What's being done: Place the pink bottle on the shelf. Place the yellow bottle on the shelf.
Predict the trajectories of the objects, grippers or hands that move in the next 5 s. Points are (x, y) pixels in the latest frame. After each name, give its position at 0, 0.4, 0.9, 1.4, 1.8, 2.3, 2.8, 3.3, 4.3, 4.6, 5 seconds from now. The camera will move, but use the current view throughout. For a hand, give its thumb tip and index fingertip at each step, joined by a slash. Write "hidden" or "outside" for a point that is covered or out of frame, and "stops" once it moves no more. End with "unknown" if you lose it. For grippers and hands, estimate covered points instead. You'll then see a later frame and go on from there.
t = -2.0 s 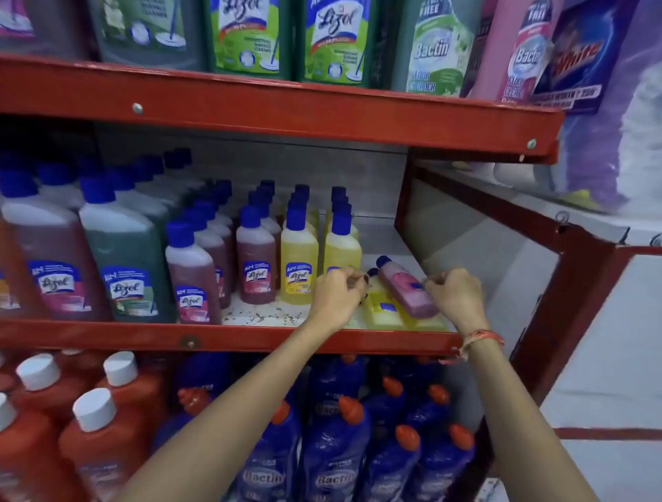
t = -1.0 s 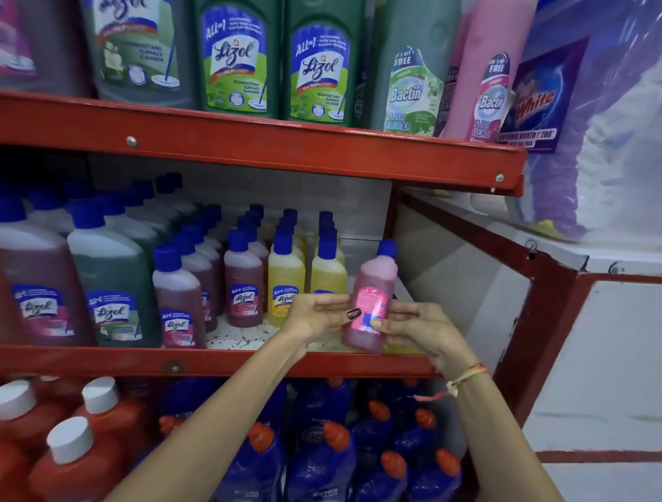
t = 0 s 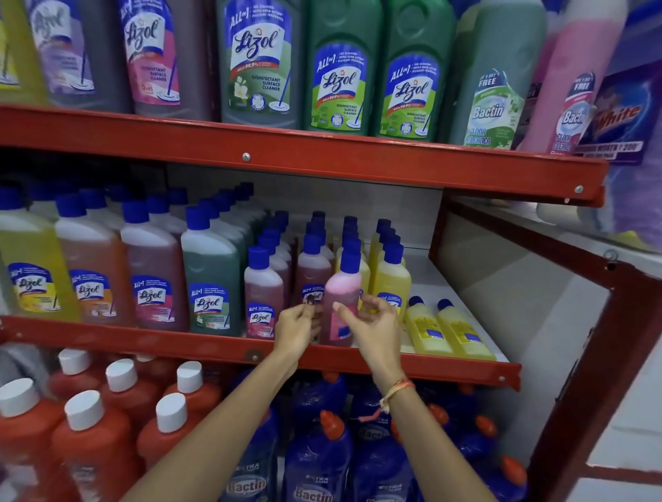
small pink Lizol bottle: (341, 300) (341, 296) (341, 301) (339, 302) (319, 301) stops
small yellow Lizol bottle: (426, 328) (426, 328) (426, 328) (426, 328) (426, 328) (426, 328) (427, 327) (431, 309) (435, 309) (433, 311) (408, 308)
left hand: (311, 306)/(323, 308) (296, 280)/(332, 306) (290, 281)/(327, 303) (295, 296)/(320, 310) (282, 296)/(308, 311) (299, 316)/(312, 306) (423, 332)/(409, 340) (434, 336)/(415, 317) (404, 330)/(419, 320) (408, 333)/(419, 313) (387, 327)/(407, 316)
right hand: (336, 304)/(360, 296) (326, 319)/(355, 302) (337, 326)/(348, 303) (351, 334)/(355, 317) (331, 341)/(327, 333) (354, 335)/(356, 318) (461, 325)/(452, 319) (435, 314)/(441, 313) (427, 321)/(439, 302) (430, 331)/(433, 311) (408, 328)/(408, 314)

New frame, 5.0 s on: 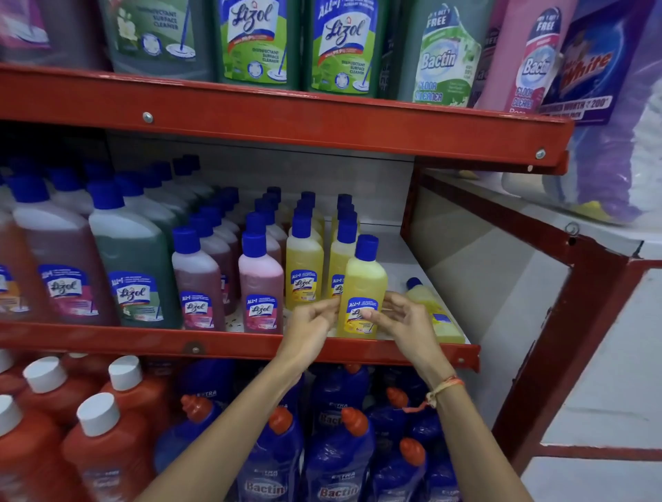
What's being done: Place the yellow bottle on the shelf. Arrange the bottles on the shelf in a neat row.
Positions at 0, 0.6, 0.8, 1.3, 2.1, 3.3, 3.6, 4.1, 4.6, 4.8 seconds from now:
small yellow Lizol bottle: (362, 291) (320, 289) stops
small yellow Lizol bottle: (434, 313) (434, 313) (434, 313) (440, 310) (432, 290) (415, 293) stops
left hand: (337, 312)/(357, 301) (307, 328)/(303, 297) (303, 333)/(300, 299) (431, 323)/(409, 318) (423, 317)/(403, 300) (390, 319)/(391, 304) (386, 324)/(390, 308) (232, 322)/(232, 296) (219, 316)/(233, 298) (217, 319)/(230, 297)
right hand: (360, 313)/(363, 297) (318, 315)/(323, 292) (338, 316)/(342, 292) (418, 304)/(439, 314) (414, 299)/(425, 279) (414, 312)/(414, 296) (416, 320)/(420, 299) (283, 341)/(287, 310) (251, 325)/(265, 305) (252, 326)/(266, 307)

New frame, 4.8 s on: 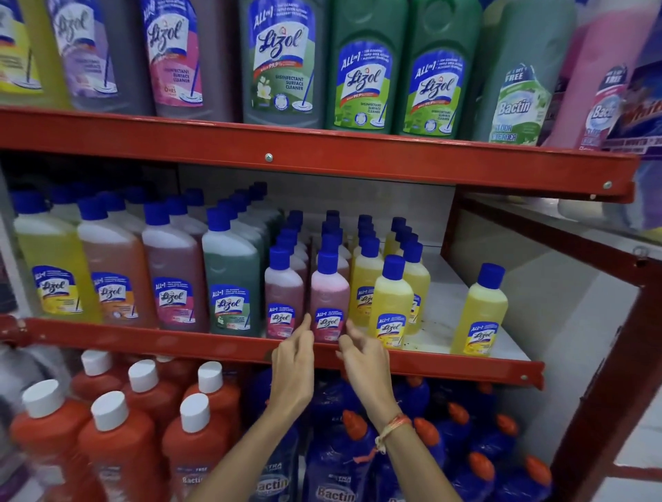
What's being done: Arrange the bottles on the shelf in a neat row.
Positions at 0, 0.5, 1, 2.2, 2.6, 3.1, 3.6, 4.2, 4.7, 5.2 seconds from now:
small yellow Lizol bottle: (390, 305) (390, 305) (377, 304) stops
small yellow Lizol bottle: (481, 313) (481, 313) (481, 313) (487, 314) (441, 310) (417, 307) stops
left hand: (308, 328)/(312, 309) (357, 330)/(367, 313) (345, 326)/(361, 316) (455, 316)/(462, 325) (412, 314)/(429, 317) (390, 316)/(402, 317) (401, 319)/(422, 340) (258, 325)/(267, 316) (253, 321)/(273, 318) (248, 316)/(271, 315)
right hand: (336, 335)/(341, 320) (410, 334)/(415, 318) (391, 330)/(397, 312) (510, 340)/(481, 340) (468, 332)/(444, 346) (445, 330)/(421, 339) (446, 333)/(425, 353) (306, 341)/(311, 313) (298, 329)/(302, 312) (295, 330)/(297, 312)

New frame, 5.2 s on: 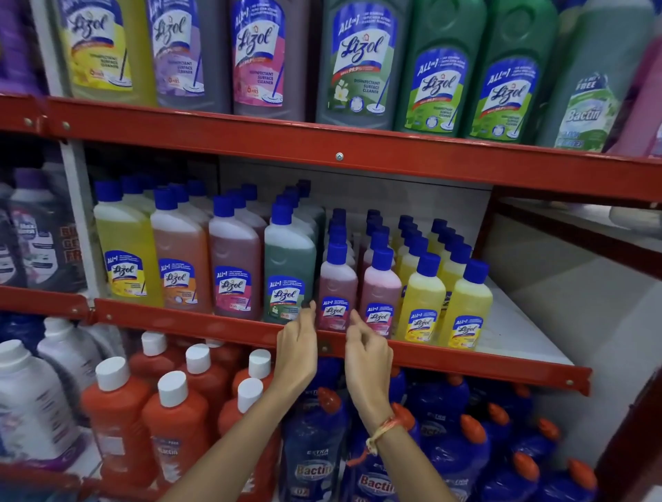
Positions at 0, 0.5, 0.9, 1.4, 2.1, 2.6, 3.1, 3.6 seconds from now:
left hand: (309, 306)/(330, 306) (252, 300)/(274, 306) (228, 310)/(250, 299) (187, 288)/(218, 297) (124, 286)/(157, 276) (122, 284)/(160, 280) (64, 278)/(100, 268) (68, 274)/(103, 268)
right hand: (355, 322)/(353, 305) (302, 314)/(306, 299) (279, 319)/(278, 299) (241, 306)/(251, 291) (180, 310)/(197, 285) (181, 306)/(194, 285) (137, 311)/(152, 284) (130, 302)/(146, 278)

